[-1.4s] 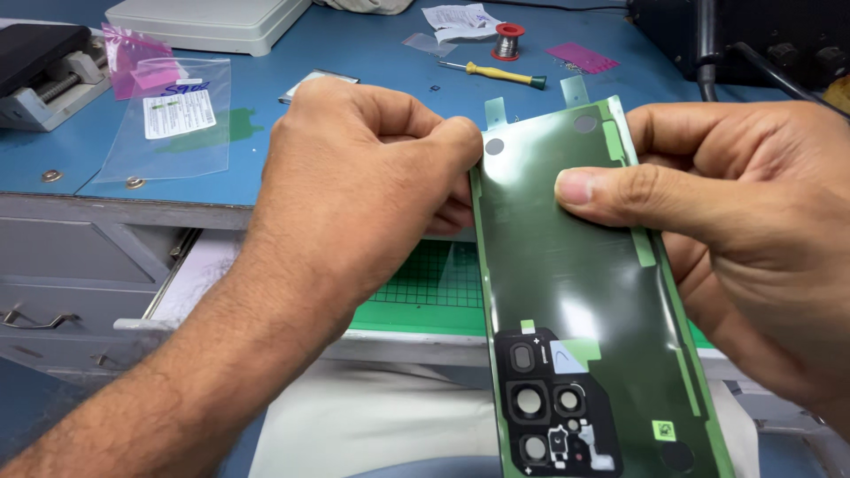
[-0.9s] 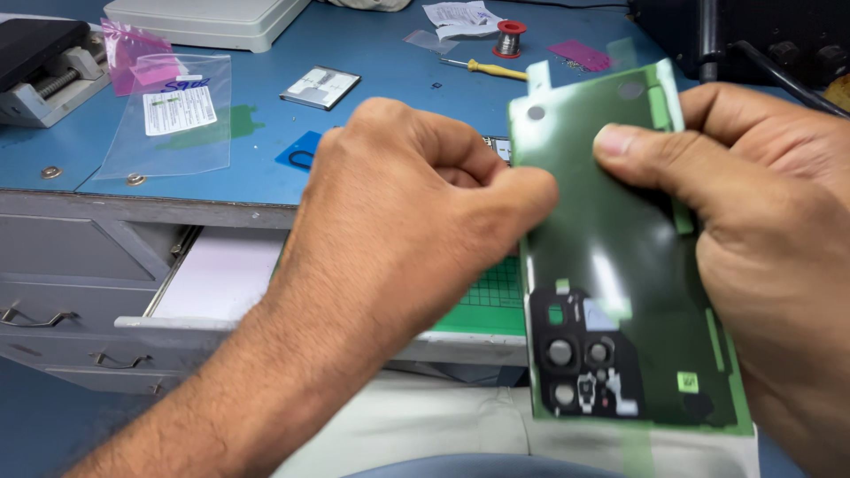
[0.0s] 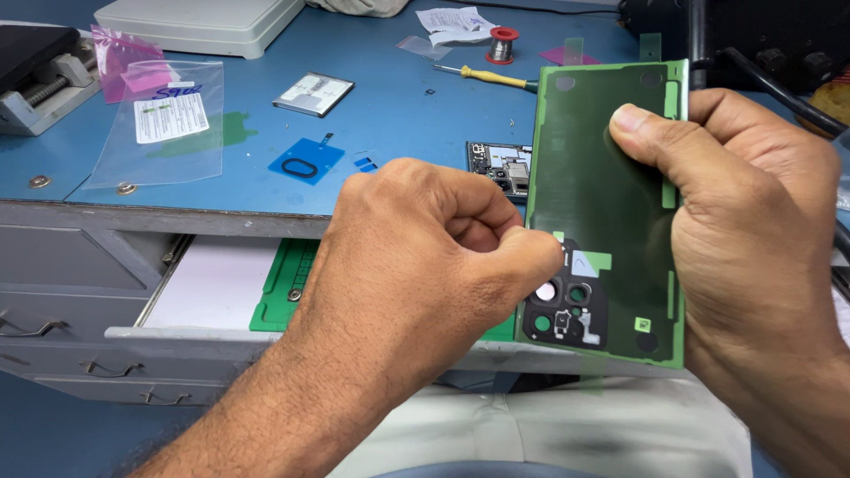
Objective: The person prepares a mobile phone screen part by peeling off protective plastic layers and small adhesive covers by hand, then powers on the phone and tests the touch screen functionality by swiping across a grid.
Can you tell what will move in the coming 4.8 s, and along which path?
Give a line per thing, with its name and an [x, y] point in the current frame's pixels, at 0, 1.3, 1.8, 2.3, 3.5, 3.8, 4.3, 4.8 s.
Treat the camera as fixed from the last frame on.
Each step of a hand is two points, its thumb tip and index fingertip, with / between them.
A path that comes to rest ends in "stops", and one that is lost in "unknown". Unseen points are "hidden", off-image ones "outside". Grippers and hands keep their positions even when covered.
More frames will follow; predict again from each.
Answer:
green phone back cover: [607, 212] [448, 92] [403, 104] [416, 134] [469, 216] [477, 221] [469, 227] [454, 260]
left hand: [529, 251]/[502, 264] [430, 115]/[436, 138] [484, 143]/[487, 148] [477, 187]/[488, 195] [535, 286]/[536, 256] [536, 299]/[528, 263] [497, 307]/[496, 265] [473, 283]/[489, 238]
right hand: [636, 115]/[620, 130] [566, 170]/[550, 170] [580, 179]/[533, 156] [598, 189]/[562, 185] [528, 157]/[515, 186] [514, 107]/[507, 156] [552, 93]/[537, 133] [544, 117]/[513, 106]

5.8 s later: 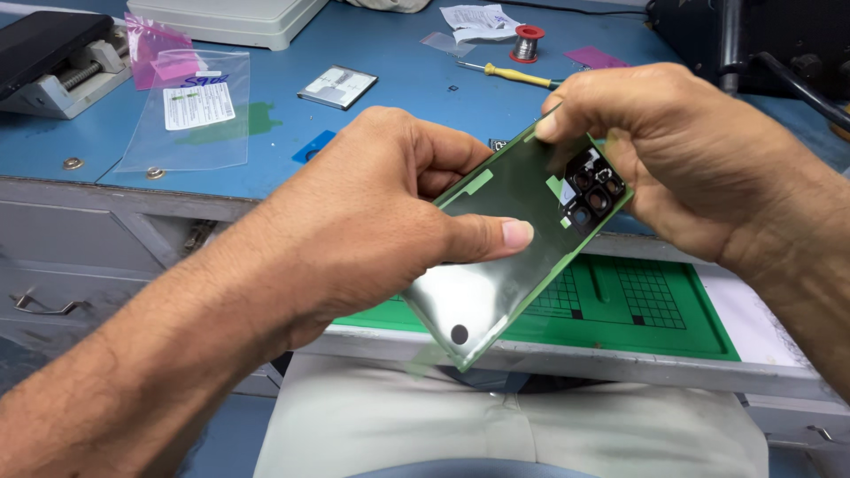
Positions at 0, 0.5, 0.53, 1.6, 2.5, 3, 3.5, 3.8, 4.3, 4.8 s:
green phone back cover: [511, 239] [525, 221] [530, 224] [609, 190] [507, 62] [415, 65] [434, 72] stops
black Samsung smartphone: [498, 146] [498, 146] [498, 146] [498, 146] [498, 146] [498, 146] [595, 165] [604, 163] [641, 92] [632, 99]
clear plastic film sheet: [522, 281] [522, 281] [522, 281] [522, 281] [522, 281] [522, 281] [522, 281] [522, 281] [473, 282] [312, 220]
left hand: [523, 245]/[522, 223] [520, 191]/[506, 203] [521, 187]/[506, 197] [477, 233]/[464, 255] [435, 87]/[439, 92] [385, 69]/[378, 73] [415, 76]/[402, 63] [524, 206]/[469, 138] [485, 224]/[477, 211] [228, 92]/[195, 60]
right hand: [554, 123]/[553, 143] [563, 146]/[543, 114] [565, 146]/[545, 110] [638, 110]/[642, 59] [740, 3]/[649, 50] [628, 215]/[623, 103] [617, 216]/[588, 132] [608, 209]/[590, 139] [700, 5]/[583, 52] [684, 36]/[552, 91]

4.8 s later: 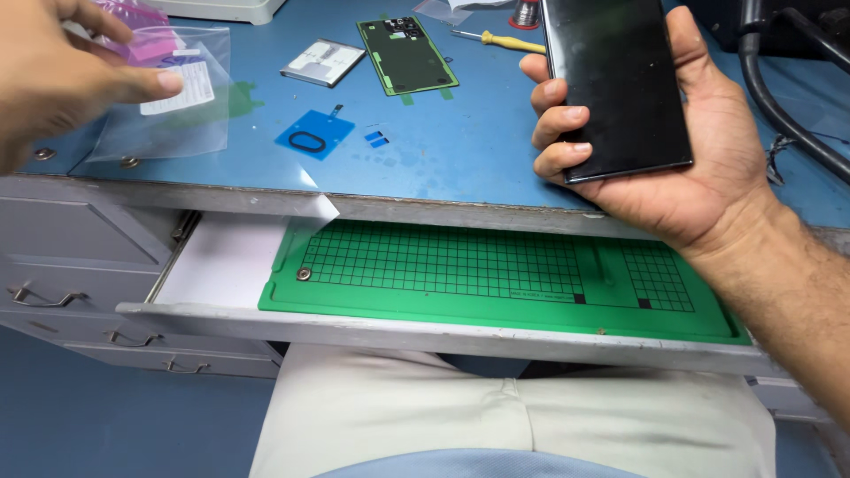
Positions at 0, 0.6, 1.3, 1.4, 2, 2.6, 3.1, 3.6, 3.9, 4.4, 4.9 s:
black Samsung smartphone: [616, 80] [623, 86] [607, 87] [602, 79] [556, 86] [543, 85] [545, 83] [548, 78] [550, 77] [531, 80] [521, 83]
left hand: [179, 81]/[140, 45] [421, 167]/[388, 122] [562, 153]/[480, 34] [574, 191]/[484, 95] [565, 206]/[504, 11] [554, 202]/outside [557, 202]/outside [560, 204]/[490, 0] [558, 203]/outside [555, 191]/[527, 65] [532, 181]/[527, 60]
right hand: [680, 1]/[533, 69] [677, 14]/[543, 64] [658, 5]/[521, 69] [652, 6]/[525, 59] [619, 23]/[519, 52] [615, 19]/[510, 51] [621, 10]/[525, 55] [625, 12]/[522, 46] [629, 9]/[515, 43] [618, 16]/[496, 74] [588, 150]/[510, 69]

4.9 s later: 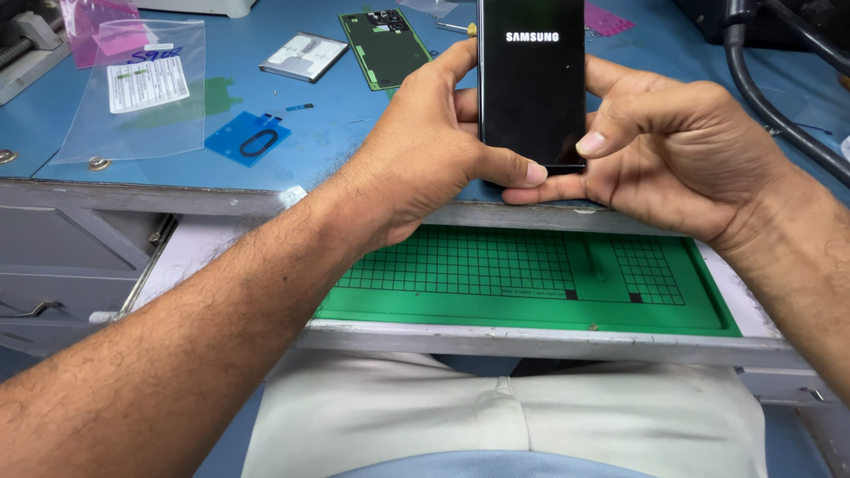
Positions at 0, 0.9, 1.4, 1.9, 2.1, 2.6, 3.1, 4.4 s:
black Samsung smartphone: [533, 73] [532, 73] [528, 72] [528, 63] [528, 66] [523, 69] [555, 63] [534, 67]
left hand: [531, 176]/[525, 54] [484, 68]/[522, 56] [479, 68]/[514, 67] [479, 76]/[515, 72] [480, 79]/[515, 74] [476, 84]/[509, 75] [504, 83]/[539, 67] [484, 76]/[522, 67]
right hand: [589, 145]/[508, 63] [586, 113]/[513, 57] [596, 109]/[510, 67] [594, 112]/[507, 71] [591, 115]/[509, 79] [586, 108]/[508, 80] [623, 81]/[532, 61] [594, 140]/[516, 91]

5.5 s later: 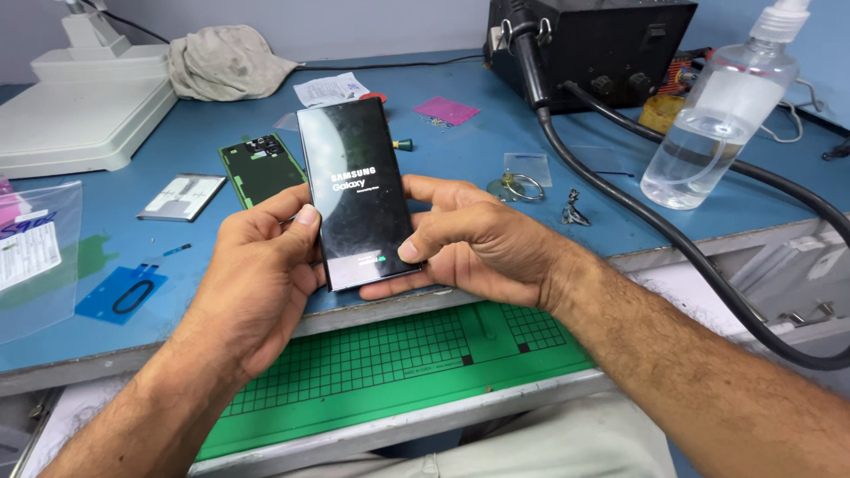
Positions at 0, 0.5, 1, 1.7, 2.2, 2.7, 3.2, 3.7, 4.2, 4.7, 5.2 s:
black Samsung smartphone: [359, 193] [365, 191] [368, 194] [369, 193] [369, 194] [370, 193] [369, 202] [375, 207] stops
left hand: [311, 206]/[349, 189] [324, 199]/[360, 185] [326, 203]/[364, 188] [330, 203]/[368, 191] [330, 203]/[368, 192] [331, 201]/[369, 192] [331, 203]/[369, 201] stops
right hand: [408, 247]/[352, 203] [413, 250]/[356, 199] [416, 252]/[361, 207] [419, 258]/[358, 211] [422, 260]/[359, 215] [424, 260]/[360, 216] [417, 250]/[360, 217] [417, 240]/[369, 224] [412, 206]/[374, 213] stops

